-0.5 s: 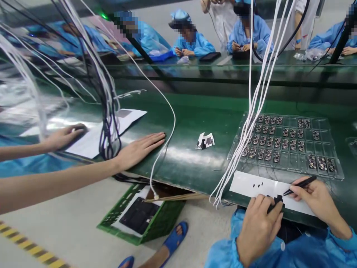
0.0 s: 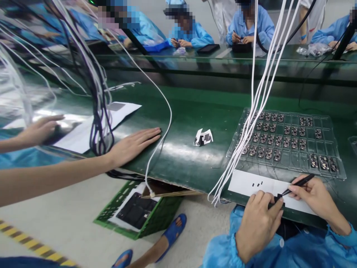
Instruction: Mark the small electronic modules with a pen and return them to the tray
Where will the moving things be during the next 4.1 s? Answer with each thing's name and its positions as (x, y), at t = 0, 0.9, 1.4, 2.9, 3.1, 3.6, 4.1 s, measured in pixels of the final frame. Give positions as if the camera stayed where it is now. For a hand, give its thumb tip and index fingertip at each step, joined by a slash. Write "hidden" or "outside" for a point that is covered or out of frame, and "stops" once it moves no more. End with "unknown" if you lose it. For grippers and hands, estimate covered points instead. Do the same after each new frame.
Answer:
black pen-like tweezers: (298, 185) (297, 185) (303, 185) outside outside outside (336, 191)
small electronic module: (318, 134) (318, 134) (318, 134) (313, 128) (323, 123) (308, 186) (310, 191)
left hand: (280, 213)/(284, 202) (280, 211)/(285, 202) (279, 210)/(285, 201) (316, 132)/(315, 131) (321, 129)/(325, 129) (314, 189)/(304, 190) (319, 201)/(313, 194)
right hand: (288, 186)/(291, 186) (288, 187)/(291, 187) (294, 185)/(295, 188) outside/(348, 194) outside/(352, 195) (356, 198)/(350, 197) (327, 188)/(324, 191)

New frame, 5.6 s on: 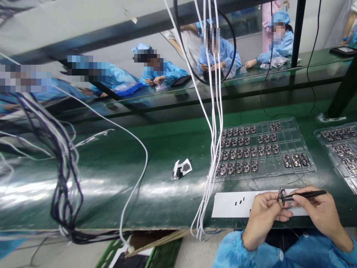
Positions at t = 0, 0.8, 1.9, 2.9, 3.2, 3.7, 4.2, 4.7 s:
black pen-like tweezers: (305, 195) (301, 195) (289, 160) (326, 186) (288, 203) (275, 193) stops
small electronic module: (282, 197) (285, 185) (274, 162) (277, 164) stops
left hand: (289, 201)/(288, 200) (289, 184)/(288, 191) (269, 162)/(274, 161) (260, 180)/(269, 167) (247, 227)/(258, 218) (259, 230)/(267, 216) stops
right hand: (294, 197)/(294, 197) (292, 191)/(288, 209) (282, 163)/(282, 170) (315, 177)/(308, 193) (276, 213)/(279, 208) (264, 201)/(269, 200) stops

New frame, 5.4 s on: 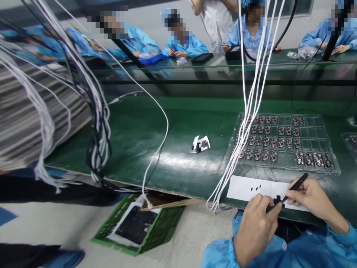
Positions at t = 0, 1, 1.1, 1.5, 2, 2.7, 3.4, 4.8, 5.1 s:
black pen-like tweezers: (296, 186) (297, 186) (297, 186) (295, 187) (306, 190) outside outside outside outside
small electronic module: (302, 121) (302, 121) (302, 121) (302, 121) (302, 121) (299, 120) (301, 121) (290, 160) (294, 160)
left hand: (273, 215)/(283, 206) (273, 217)/(282, 206) (274, 217)/(283, 206) (276, 217)/(283, 206) (274, 216)/(282, 207) (298, 122)/(298, 121) (305, 121)/(299, 117) (290, 155)/(289, 154) (292, 166)/(291, 161)
right hand: (283, 192)/(288, 191) (285, 192)/(289, 189) (285, 192)/(288, 189) (283, 193)/(287, 191) (296, 190)/(298, 192) (347, 138)/(341, 141) (356, 136)/(345, 140) outside/(353, 142) outside/(353, 141)

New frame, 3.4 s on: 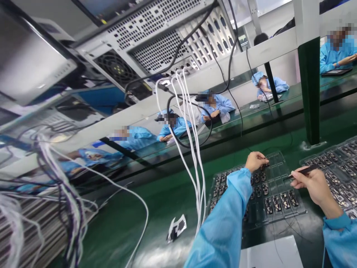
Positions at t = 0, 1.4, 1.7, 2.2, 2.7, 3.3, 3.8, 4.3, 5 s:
small electronic module: (266, 163) (261, 214) stops
left hand: (269, 161)/(264, 159) (262, 206)/(262, 204) (262, 221)/(262, 214) (261, 222)/(262, 212) (257, 199)/(261, 200) (256, 202)/(261, 201) (256, 207)/(260, 209) (256, 203)/(257, 204) (256, 193)/(258, 192)

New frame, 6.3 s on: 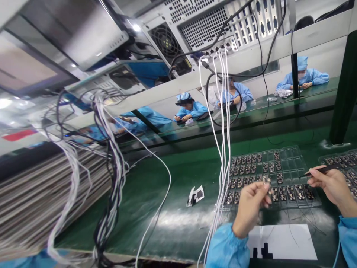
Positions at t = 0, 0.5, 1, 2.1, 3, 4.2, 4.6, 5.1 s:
black pen-like tweezers: (319, 171) (295, 190) (292, 193) (299, 186) (301, 185) (289, 245) (283, 237) (282, 236)
small electronic module: (267, 183) (280, 203) (280, 203) (273, 205) (267, 196) (265, 197) stops
left hand: (269, 184)/(270, 190) (284, 207)/(283, 205) (285, 209)/(285, 207) (277, 208)/(276, 210) (266, 201)/(267, 194) outside outside/(274, 262) outside/(275, 265)
right hand: (310, 172)/(310, 173) (284, 192)/(289, 193) (280, 198)/(286, 198) (288, 188)/(292, 190) (289, 188)/(292, 190) (276, 255)/(280, 255) (270, 246)/(278, 244) (269, 246)/(278, 245)

